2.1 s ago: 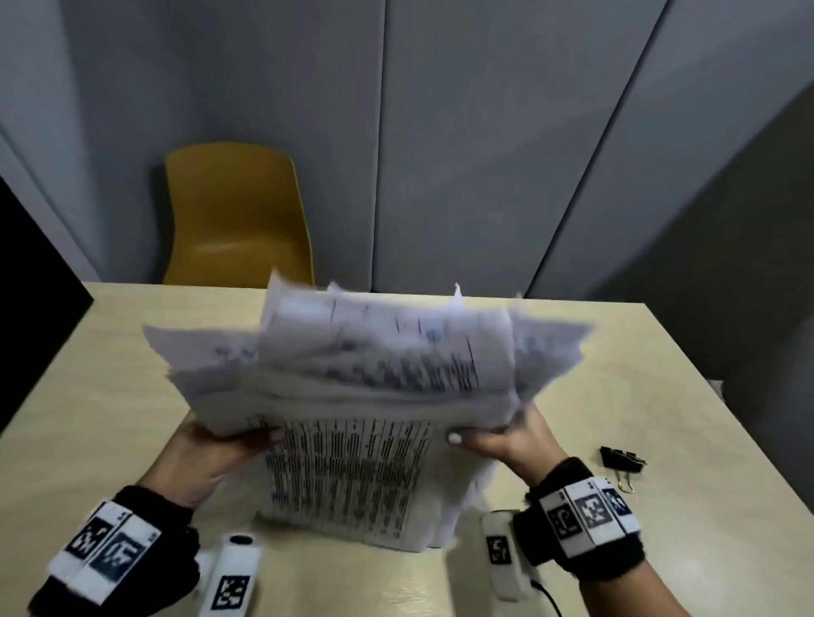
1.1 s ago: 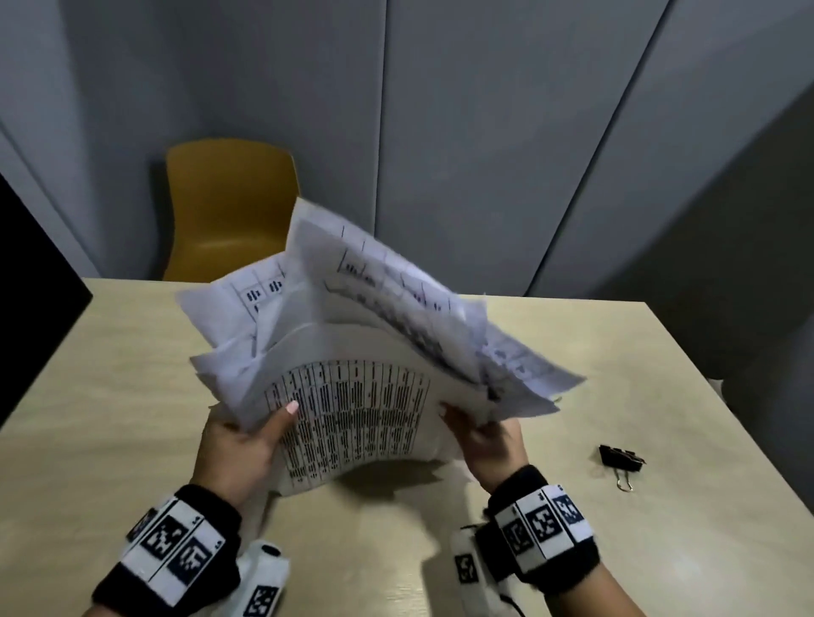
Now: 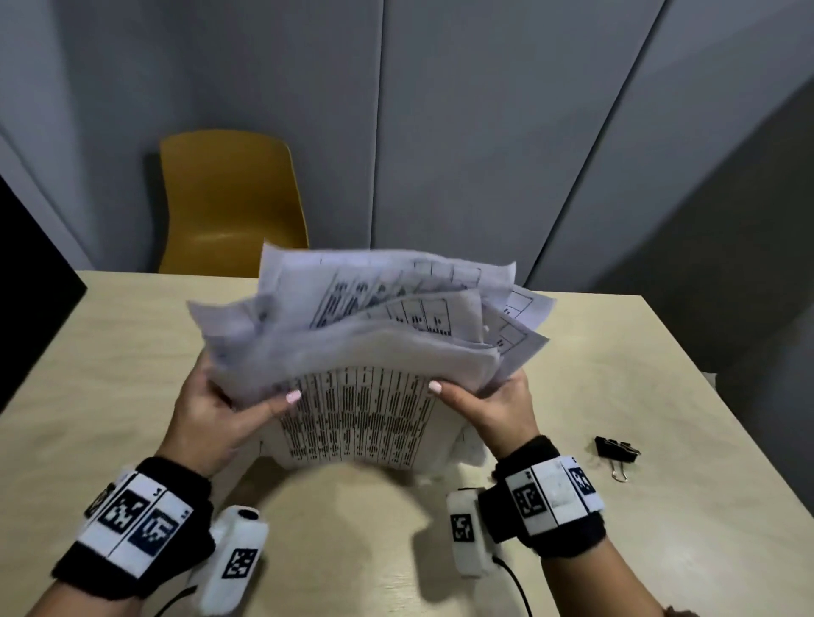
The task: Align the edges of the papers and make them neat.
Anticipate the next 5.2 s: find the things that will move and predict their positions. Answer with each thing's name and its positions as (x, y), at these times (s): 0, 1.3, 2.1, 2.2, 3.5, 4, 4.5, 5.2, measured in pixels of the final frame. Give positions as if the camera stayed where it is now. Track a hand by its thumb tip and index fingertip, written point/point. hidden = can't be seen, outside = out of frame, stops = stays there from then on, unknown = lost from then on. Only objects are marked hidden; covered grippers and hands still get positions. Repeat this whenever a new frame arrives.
stack of printed papers: (365, 359) (350, 367) (322, 372) (323, 372) (325, 374) (352, 368) (360, 354) (353, 371)
left hand: (305, 405)/(277, 344) (290, 396)/(289, 365) (251, 386)/(259, 374) (251, 388)/(260, 378) (261, 380)/(262, 381) (277, 378)/(292, 364) (306, 382)/(298, 353) (304, 406)/(263, 343)
right hand: (428, 390)/(443, 349) (462, 423)/(452, 415) (470, 400)/(458, 386) (458, 412)/(437, 412) (475, 274)/(476, 214) (441, 401)/(447, 365) (416, 395)/(432, 346) (417, 406)/(471, 306)

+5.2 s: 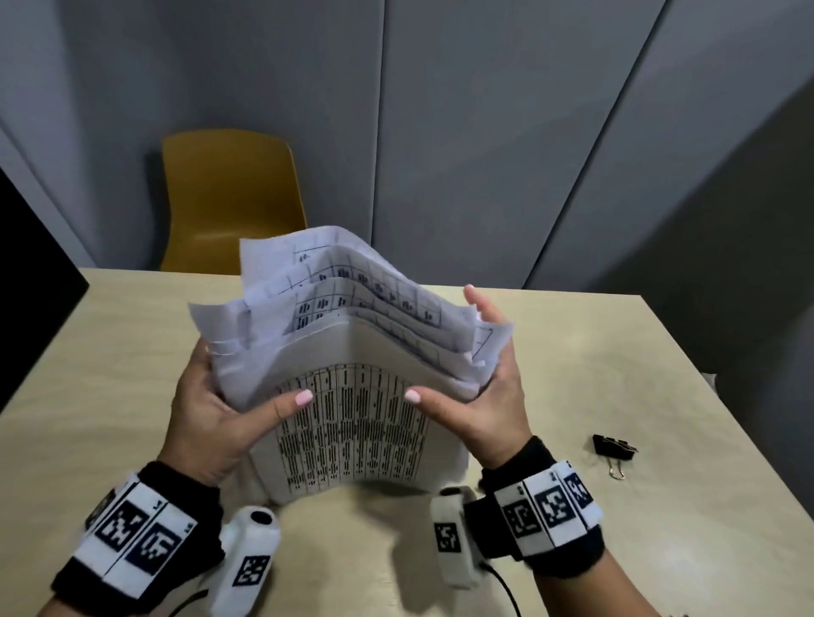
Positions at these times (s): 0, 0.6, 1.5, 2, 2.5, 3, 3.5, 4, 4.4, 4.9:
stack of printed papers: (352, 366) (366, 366) (363, 392) (363, 388) (364, 382) (357, 372) (359, 370) (361, 372) (355, 377) (343, 386)
left hand: (304, 400)/(264, 338) (312, 383)/(314, 368) (291, 347)/(273, 288) (304, 374)/(243, 279) (317, 376)/(287, 327) (321, 382)/(255, 296) (239, 284)/(268, 309) (249, 290)/(260, 343) (249, 291)/(256, 305) (181, 271)/(215, 315)
right hand: (415, 401)/(469, 303) (430, 391)/(440, 367) (435, 359)/(468, 296) (434, 376)/(478, 304) (429, 379)/(466, 337) (416, 375)/(446, 330) (467, 283)/(446, 317) (466, 277)/(469, 315) (463, 289)/(467, 306) (414, 372)/(452, 273)

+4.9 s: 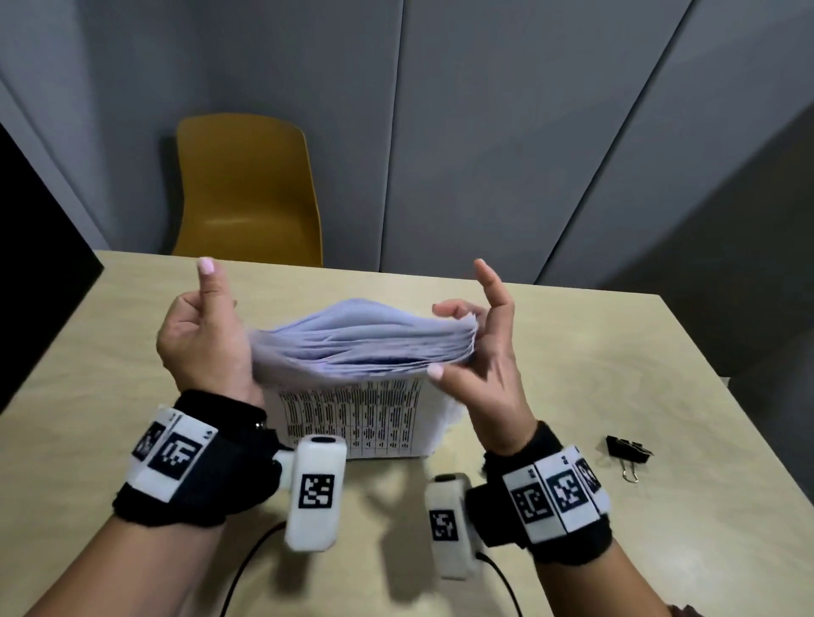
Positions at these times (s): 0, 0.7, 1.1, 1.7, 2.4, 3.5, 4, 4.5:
stack of printed papers: (360, 379) (377, 377) (375, 360) (372, 373) (380, 368) (382, 363) (389, 383) (382, 336)
left hand: (198, 256)/(230, 301) (322, 352)/(309, 336) (310, 357)/(292, 321) (294, 349)/(291, 288) (296, 351)/(288, 286) (322, 361)/(310, 346) (312, 393)/(325, 399) (305, 379)/(315, 361)
right hand: (434, 368)/(475, 266) (444, 356)/(452, 346) (444, 368)/(448, 346) (436, 354)/(468, 286) (457, 350)/(470, 292) (423, 379)/(436, 367) (422, 410)/(434, 388) (468, 393)/(465, 369)

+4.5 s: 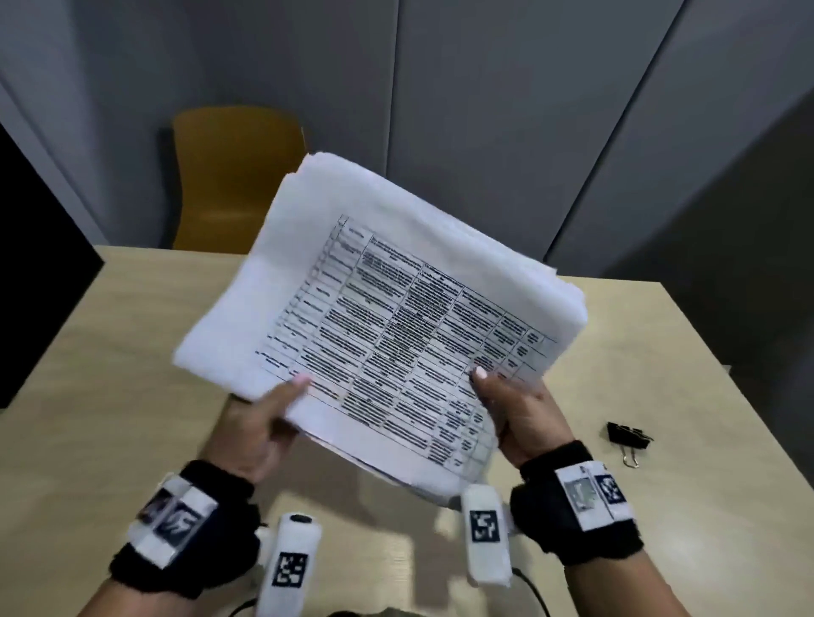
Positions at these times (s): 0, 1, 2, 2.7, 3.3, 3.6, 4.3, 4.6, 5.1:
stack of printed papers: (382, 324) (387, 374) (385, 377) (381, 370) (379, 375) (379, 372) (380, 379) (377, 369) (380, 358)
left hand: (306, 367)/(316, 350) (300, 391)/(285, 360) (262, 316)/(270, 331) (253, 322)/(254, 335) (246, 323)/(260, 349) (226, 324)/(257, 365) (231, 326)/(244, 370) (253, 328)/(263, 341) (293, 379)/(289, 361)
right hand: (468, 380)/(465, 356) (471, 388)/(486, 362) (512, 342)/(496, 340) (506, 349)/(494, 344) (500, 341)/(496, 343) (498, 338)/(495, 349) (509, 340)/(498, 359) (498, 349)/(498, 320) (464, 380)/(470, 366)

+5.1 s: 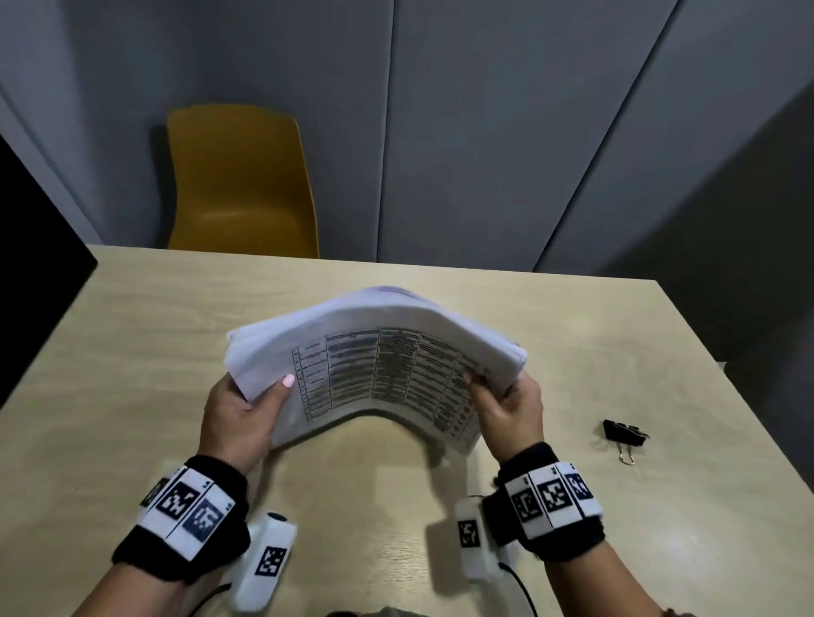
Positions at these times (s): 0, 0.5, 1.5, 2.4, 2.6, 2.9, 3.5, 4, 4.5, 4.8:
stack of printed papers: (376, 357) (374, 376) (408, 331) (382, 359) stops
left hand: (289, 379)/(285, 360) (304, 404)/(291, 391) (325, 411)/(332, 381) (336, 370)/(328, 353) (333, 359)/(326, 341) (285, 328)/(292, 269) (263, 318)/(293, 286) (335, 362)/(329, 325) (333, 368)/(328, 339) (327, 361)/(327, 345)
right hand: (461, 378)/(467, 364) (445, 413)/(449, 392) (466, 374)/(464, 360) (447, 374)/(451, 359) (445, 368)/(458, 345) (468, 334)/(495, 269) (500, 336)/(484, 295) (441, 347)/(442, 319) (440, 359)/(447, 331) (440, 371)/(444, 341)

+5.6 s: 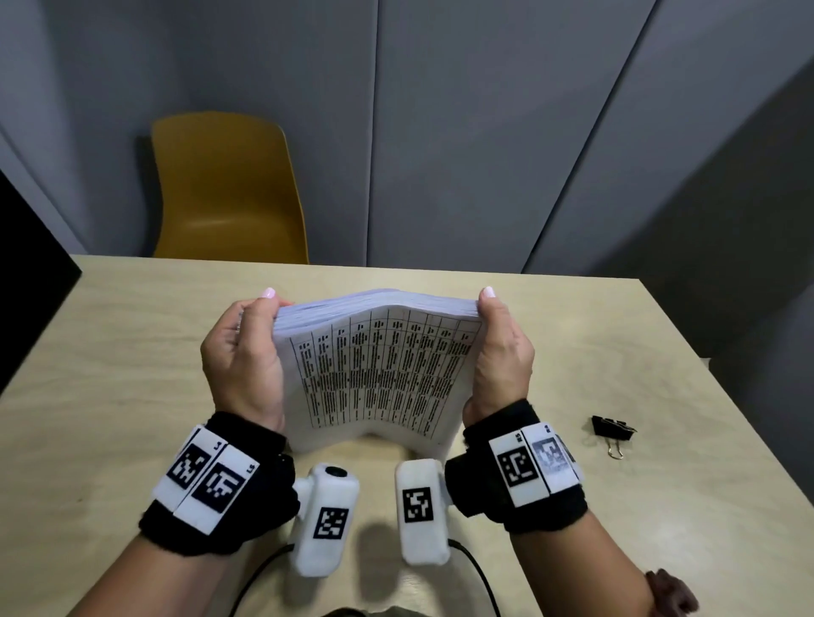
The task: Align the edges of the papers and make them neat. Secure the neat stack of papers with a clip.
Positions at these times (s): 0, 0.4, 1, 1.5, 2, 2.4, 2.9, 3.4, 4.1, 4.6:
stack of printed papers: (376, 368) (371, 364) (377, 372) (385, 398) (380, 485) stops
black binder clip: (613, 430) (613, 430) (613, 430) (613, 430) (613, 430) (612, 424) (423, 457) (413, 462) (432, 437) (413, 453)
left hand: (268, 295)/(291, 310) (321, 360)/(292, 294) (322, 383)/(315, 359) (334, 407)/(327, 407) (333, 488)/(319, 472) (328, 488)/(321, 471) (332, 487)/(322, 468) (336, 471)/(327, 465) (333, 467)/(316, 462) (336, 468)/(320, 465)
right hand: (482, 290)/(477, 327) (426, 357)/(459, 316) (426, 390)/(427, 370) (429, 422)/(439, 420) (581, 411)/(559, 424) (609, 435)/(594, 432) (431, 446)/(441, 464) (420, 490)/(434, 434) (431, 433)/(443, 440) (421, 438)/(434, 438)

